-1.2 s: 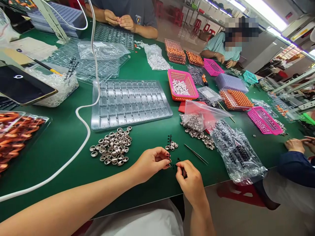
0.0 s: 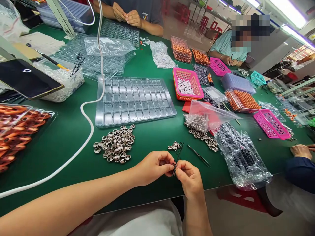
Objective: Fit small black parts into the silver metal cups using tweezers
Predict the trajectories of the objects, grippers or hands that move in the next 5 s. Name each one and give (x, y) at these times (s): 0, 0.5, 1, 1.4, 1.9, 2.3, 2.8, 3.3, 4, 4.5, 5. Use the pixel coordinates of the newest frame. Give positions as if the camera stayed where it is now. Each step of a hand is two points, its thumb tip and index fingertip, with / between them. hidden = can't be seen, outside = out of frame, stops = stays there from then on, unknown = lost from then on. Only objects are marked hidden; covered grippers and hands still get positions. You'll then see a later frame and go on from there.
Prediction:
black plastic sprue with small parts: (178, 157) (175, 154) (174, 151) (174, 154) (177, 156) (178, 158) (174, 152) (173, 152) (173, 151) (171, 152) (172, 149)
left hand: (178, 169)/(174, 167) (176, 163)/(172, 162) (175, 164)/(171, 161) (173, 168)/(172, 163) (176, 172)/(175, 167) (176, 174)/(175, 170) (173, 166)/(172, 162) (172, 163)/(171, 161) (175, 164)/(172, 163) (174, 159)/(172, 159) (171, 157)/(171, 156)
right hand: (177, 169)/(176, 173) (180, 167)/(179, 171) (179, 169)/(177, 167) (178, 167)/(176, 171) (177, 170)/(177, 174) (177, 173)/(178, 177) (182, 168)/(180, 172) (180, 169)/(177, 169) (175, 168)/(174, 170) (176, 163)/(174, 164) (176, 162)/(172, 162)

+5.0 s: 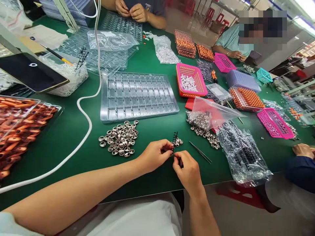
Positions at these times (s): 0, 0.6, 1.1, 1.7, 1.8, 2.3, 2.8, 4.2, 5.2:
black plastic sprue with small parts: (174, 145) (173, 142) (175, 146) (178, 150) (178, 147) (179, 146) (173, 157) (180, 161) (173, 156)
left hand: (173, 152)/(173, 152) (172, 151)/(172, 150) (174, 156)/(174, 154) (176, 160)/(176, 157) (176, 158)/(176, 156) (171, 154)/(174, 155) (171, 157)/(176, 159) (175, 167)/(175, 170) (176, 159)/(173, 158)
right hand: (178, 158)/(174, 157) (183, 159)/(177, 156) (178, 159)/(176, 161) (177, 165)/(177, 169) (177, 167)/(178, 171) (182, 159)/(182, 163) (192, 162)/(188, 159) (186, 159)/(183, 163) (186, 158)/(185, 162)

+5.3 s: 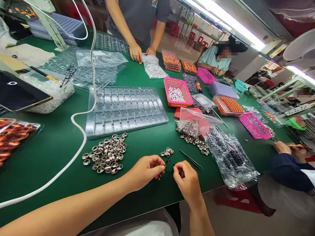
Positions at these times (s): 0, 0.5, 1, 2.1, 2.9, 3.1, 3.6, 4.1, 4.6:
black plastic sprue with small parts: (164, 167) (165, 167) (167, 169) (166, 168) (166, 170) (167, 170) (165, 169) (166, 168) (168, 172)
left hand: (167, 169)/(164, 169) (168, 169)/(165, 169) (168, 172)/(166, 173) (170, 171)/(166, 171) (168, 171)/(167, 173) (167, 171)/(167, 174) (169, 171)/(165, 171) (168, 170)/(166, 170) (170, 175)/(168, 175)
right hand: (177, 168)/(175, 172) (178, 168)/(174, 170) (173, 166)/(172, 168) (174, 168)/(173, 173) (170, 168)/(169, 171) (170, 168)/(170, 171) (173, 169)/(173, 173) (174, 170)/(171, 171) (171, 172)/(170, 177)

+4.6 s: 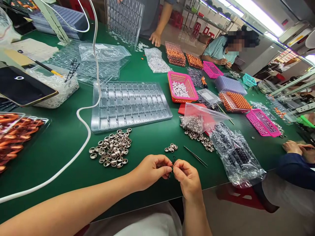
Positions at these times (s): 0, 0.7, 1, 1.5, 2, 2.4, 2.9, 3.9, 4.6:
black plastic sprue with small parts: (172, 167) (169, 161) (170, 162) (171, 164) (168, 159) (167, 162) (174, 158) (170, 151) (171, 160)
left hand: (175, 170)/(172, 170) (173, 163)/(170, 163) (174, 164)/(171, 164) (175, 166)/(169, 166) (171, 160)/(168, 160) (171, 160)/(168, 160) (173, 167)/(171, 168) (171, 159)/(168, 161) (172, 166)/(170, 167)
right hand: (175, 167)/(174, 172) (176, 164)/(174, 168) (174, 167)/(172, 169) (173, 169)/(173, 175) (177, 164)/(176, 168) (171, 169)/(170, 172) (175, 165)/(175, 169) (178, 166)/(175, 165) (174, 168)/(174, 173)

